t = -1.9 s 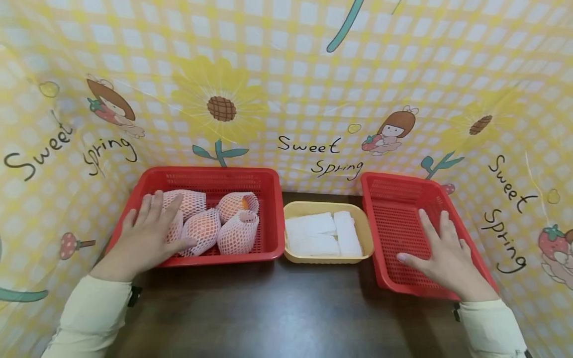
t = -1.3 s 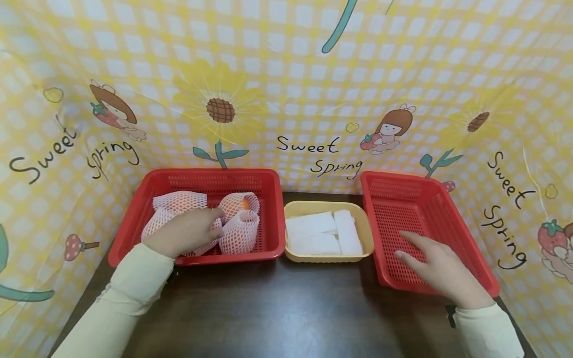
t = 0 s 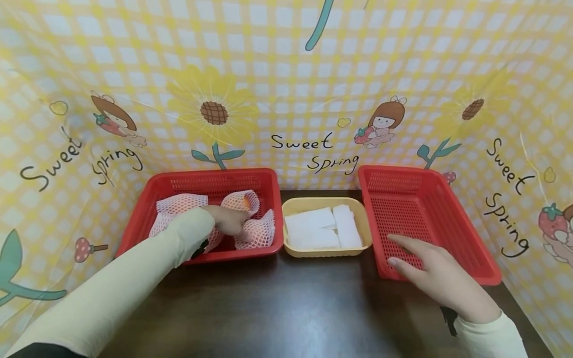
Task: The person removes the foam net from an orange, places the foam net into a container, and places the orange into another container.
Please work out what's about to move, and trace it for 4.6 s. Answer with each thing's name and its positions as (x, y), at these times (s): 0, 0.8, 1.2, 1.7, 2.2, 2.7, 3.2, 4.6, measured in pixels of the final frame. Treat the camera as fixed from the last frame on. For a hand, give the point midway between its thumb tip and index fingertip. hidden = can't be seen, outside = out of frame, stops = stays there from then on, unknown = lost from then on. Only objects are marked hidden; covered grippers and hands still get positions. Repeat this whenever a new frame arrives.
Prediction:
orange: (254, 233) (263, 230) (251, 214) (248, 213) (260, 234) (265, 242) (278, 249) (349, 216)
white foam net: (256, 232) (266, 230) (258, 215) (257, 215) (271, 237) (278, 244) (285, 253) (277, 241)
left hand: (244, 227) (255, 222) (248, 209) (241, 209) (254, 231) (261, 241) (269, 242) (246, 232)
right hand: (376, 247) (376, 252) (370, 252) (339, 250) (304, 248) (300, 243) (291, 256) (341, 214)

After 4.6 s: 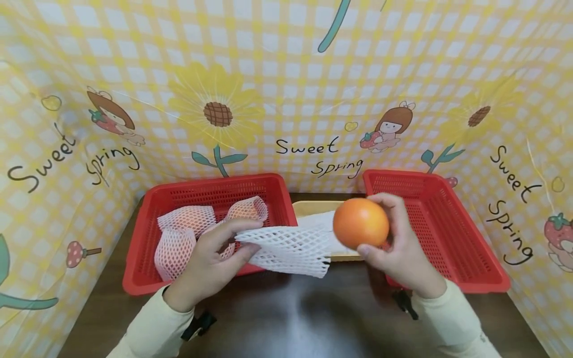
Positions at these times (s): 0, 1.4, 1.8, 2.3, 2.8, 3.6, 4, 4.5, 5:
orange: (361, 224) (425, 184) (397, 183) (381, 191) (381, 194) (384, 195) (384, 197) (384, 200) (388, 201)
white foam net: (286, 250) (241, 257) (240, 257) (239, 258) (239, 259) (239, 259) (240, 259) (237, 261) (266, 273)
left hand: (253, 240) (217, 244) (215, 243) (214, 243) (215, 243) (215, 243) (215, 243) (212, 238) (250, 235)
right hand: (352, 222) (411, 178) (385, 180) (371, 191) (369, 192) (373, 194) (373, 196) (381, 194) (372, 209)

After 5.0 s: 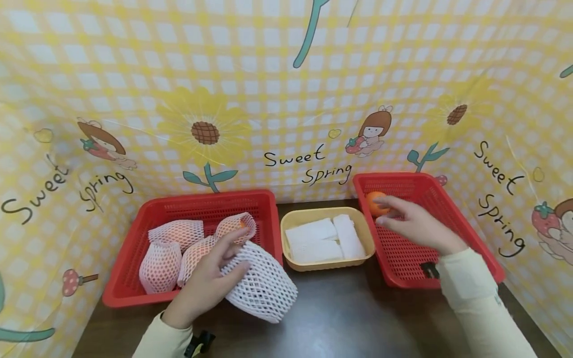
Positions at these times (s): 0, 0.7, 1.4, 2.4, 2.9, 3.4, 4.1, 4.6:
white foam net: (260, 282) (308, 295) (317, 226) (308, 230) (305, 233) stops
left hand: (242, 246) (290, 246) (300, 230) (293, 239) (298, 254) (300, 254) (297, 253) (303, 246)
right hand: (361, 212) (304, 284) (315, 223) (298, 236) (296, 240) (291, 236) (290, 240) (296, 235)

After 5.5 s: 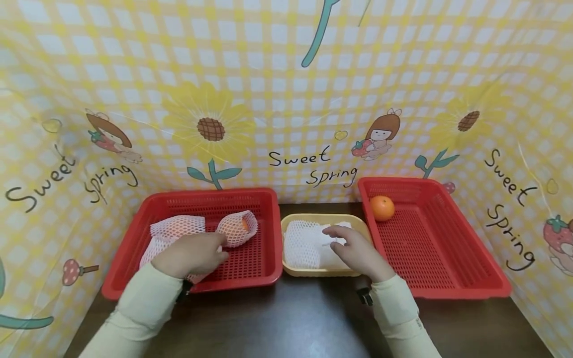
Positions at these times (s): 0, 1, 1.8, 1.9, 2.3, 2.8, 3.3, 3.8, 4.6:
orange: hidden (208, 243) (211, 235) (216, 237) (229, 245) (254, 267) (263, 274) (268, 276) (281, 268)
white foam net: hidden (211, 245) (215, 236) (221, 238) (235, 246) (259, 269) (269, 276) (271, 277) (279, 270)
left hand: (222, 250) (208, 243) (210, 231) (215, 233) (230, 242) (253, 266) (262, 272) (264, 270) (268, 264)
right hand: (316, 236) (311, 247) (314, 248) (312, 249) (309, 253) (281, 266) (289, 265) (271, 278) (278, 268)

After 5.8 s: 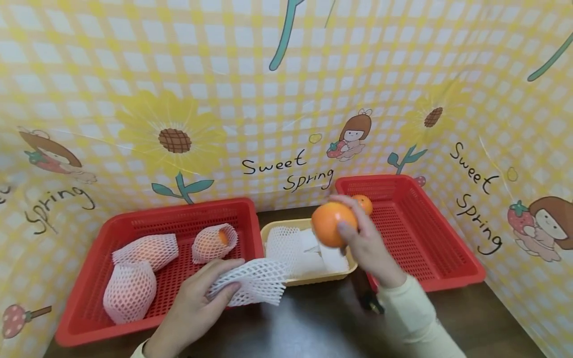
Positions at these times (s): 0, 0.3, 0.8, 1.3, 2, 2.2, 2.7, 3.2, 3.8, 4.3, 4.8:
orange: (334, 224) (370, 185) (372, 217) (364, 221) (365, 223) stops
white foam net: (251, 281) (253, 286) (256, 289) (253, 290) (254, 291) (255, 294) (254, 315) (280, 323) (312, 252) (317, 236) (320, 242)
left hand: (234, 273) (236, 276) (238, 278) (234, 279) (237, 280) (237, 277) (239, 274) (272, 283) (293, 250) (304, 234) (303, 243)
right hand: (320, 209) (357, 176) (358, 213) (351, 218) (355, 220) (355, 220) (349, 213) (277, 319) (309, 248) (321, 231) (318, 242)

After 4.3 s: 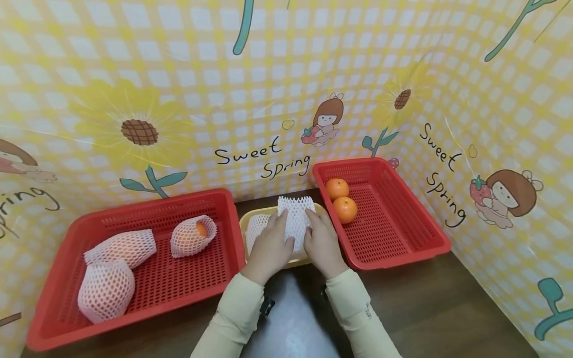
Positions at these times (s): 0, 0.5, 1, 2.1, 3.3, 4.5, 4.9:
white foam net: (295, 223) (299, 228) (298, 233) (290, 234) (295, 229) stops
orange in white foam net: (106, 290) (106, 290) (106, 290) (106, 290) hidden (150, 271) (146, 268)
left hand: (282, 222) (282, 230) (283, 237) (272, 224) unknown
right hand: (298, 218) (297, 228) (299, 230) (290, 218) (281, 233) (278, 238) (278, 239)

